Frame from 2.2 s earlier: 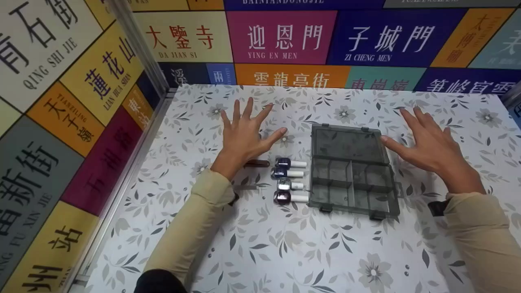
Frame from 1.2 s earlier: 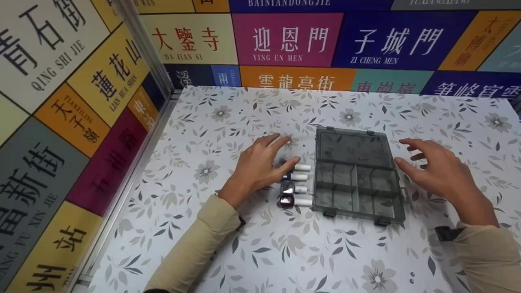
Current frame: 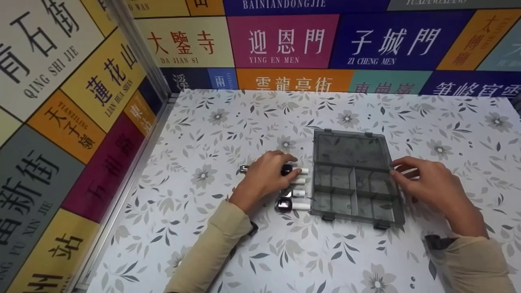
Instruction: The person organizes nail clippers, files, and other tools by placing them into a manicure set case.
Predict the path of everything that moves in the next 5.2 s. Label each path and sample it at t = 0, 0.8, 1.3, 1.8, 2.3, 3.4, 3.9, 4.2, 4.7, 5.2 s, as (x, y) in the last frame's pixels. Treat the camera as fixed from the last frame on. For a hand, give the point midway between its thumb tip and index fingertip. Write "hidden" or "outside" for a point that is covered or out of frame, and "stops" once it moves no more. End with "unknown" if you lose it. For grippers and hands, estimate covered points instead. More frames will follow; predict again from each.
dark blue nail polish bottle with white cap: (292, 170) (294, 170) (296, 169) (299, 163) (313, 162) (337, 166) (338, 170) (335, 175) (334, 176) (330, 176)
left hand: (302, 162) (301, 165) (301, 165) (304, 160) (317, 159) (342, 162) (342, 166) (337, 169) (334, 170) (327, 165)

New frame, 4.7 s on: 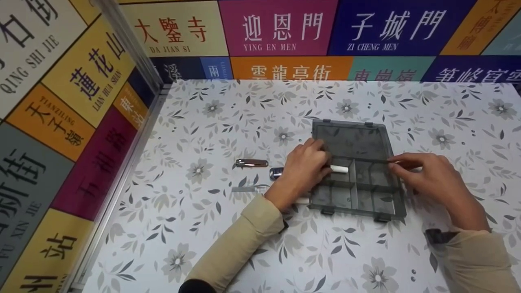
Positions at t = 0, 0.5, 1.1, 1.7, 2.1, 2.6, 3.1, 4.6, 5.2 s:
navy nail polish bottle with white cap: (278, 173) (278, 173) (278, 173) (287, 174) (287, 172) (288, 172) (295, 166) (337, 162) (338, 172)
left hand: (333, 162) (326, 157) (303, 163) (299, 168) (297, 167) (294, 166) (301, 162) (342, 158) (341, 168)

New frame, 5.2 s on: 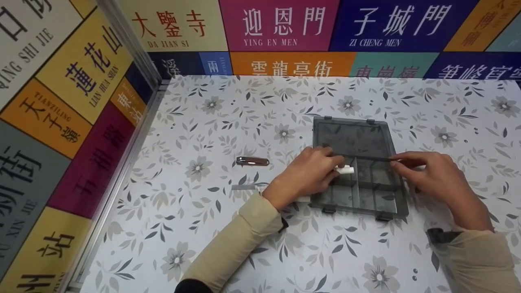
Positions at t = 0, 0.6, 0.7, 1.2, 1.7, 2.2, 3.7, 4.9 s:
navy nail polish bottle with white cap: (340, 170) (336, 176) stops
silver nail polish bottle with white cap: (292, 185) (292, 185) (292, 185) (292, 185) (292, 185) (293, 185) (292, 179) (323, 179)
left hand: (343, 166) (333, 162) (331, 161) (317, 161) (306, 168) (299, 174) (296, 177) (327, 176)

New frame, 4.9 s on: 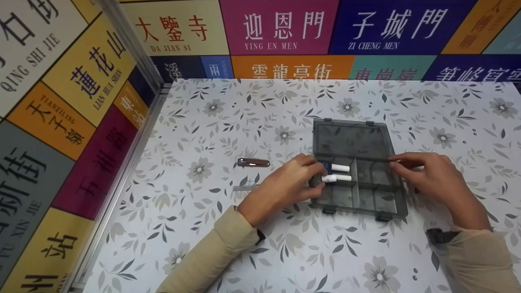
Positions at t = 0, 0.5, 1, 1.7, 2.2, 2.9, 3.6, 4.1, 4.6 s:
silver nail polish bottle with white cap: (323, 179) (332, 183) (331, 187) (327, 192) stops
left hand: (327, 176) (337, 180) (335, 182) (324, 177) (314, 178) (303, 197) (300, 196) (300, 200) (306, 201)

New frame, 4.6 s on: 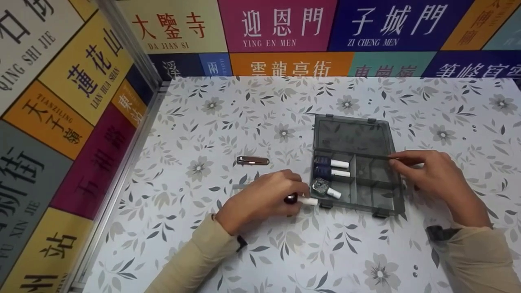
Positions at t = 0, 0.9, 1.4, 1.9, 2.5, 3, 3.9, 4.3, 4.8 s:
dark red nail polish bottle with white cap: (299, 199) (327, 187) (334, 190) (334, 192) (334, 195) (333, 196) stops
left hand: (306, 199) (336, 187) (343, 190) (342, 191) (339, 192) (340, 191) (329, 180) (313, 175) (289, 166)

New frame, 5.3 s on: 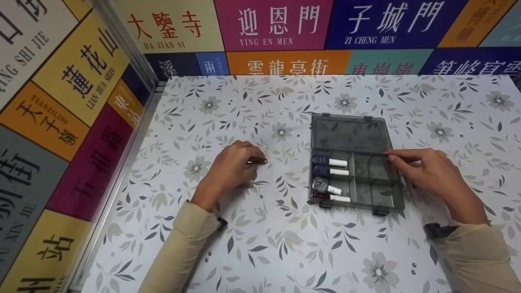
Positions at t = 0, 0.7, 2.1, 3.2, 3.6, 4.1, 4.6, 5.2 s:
brown and silver nail clipper: (256, 160) (257, 161) (300, 157) (341, 162) (351, 162) (368, 163) (376, 166) (383, 172)
left hand: (267, 158) (260, 157) (302, 155) (341, 158) (351, 159) (365, 160) (375, 162) (383, 169)

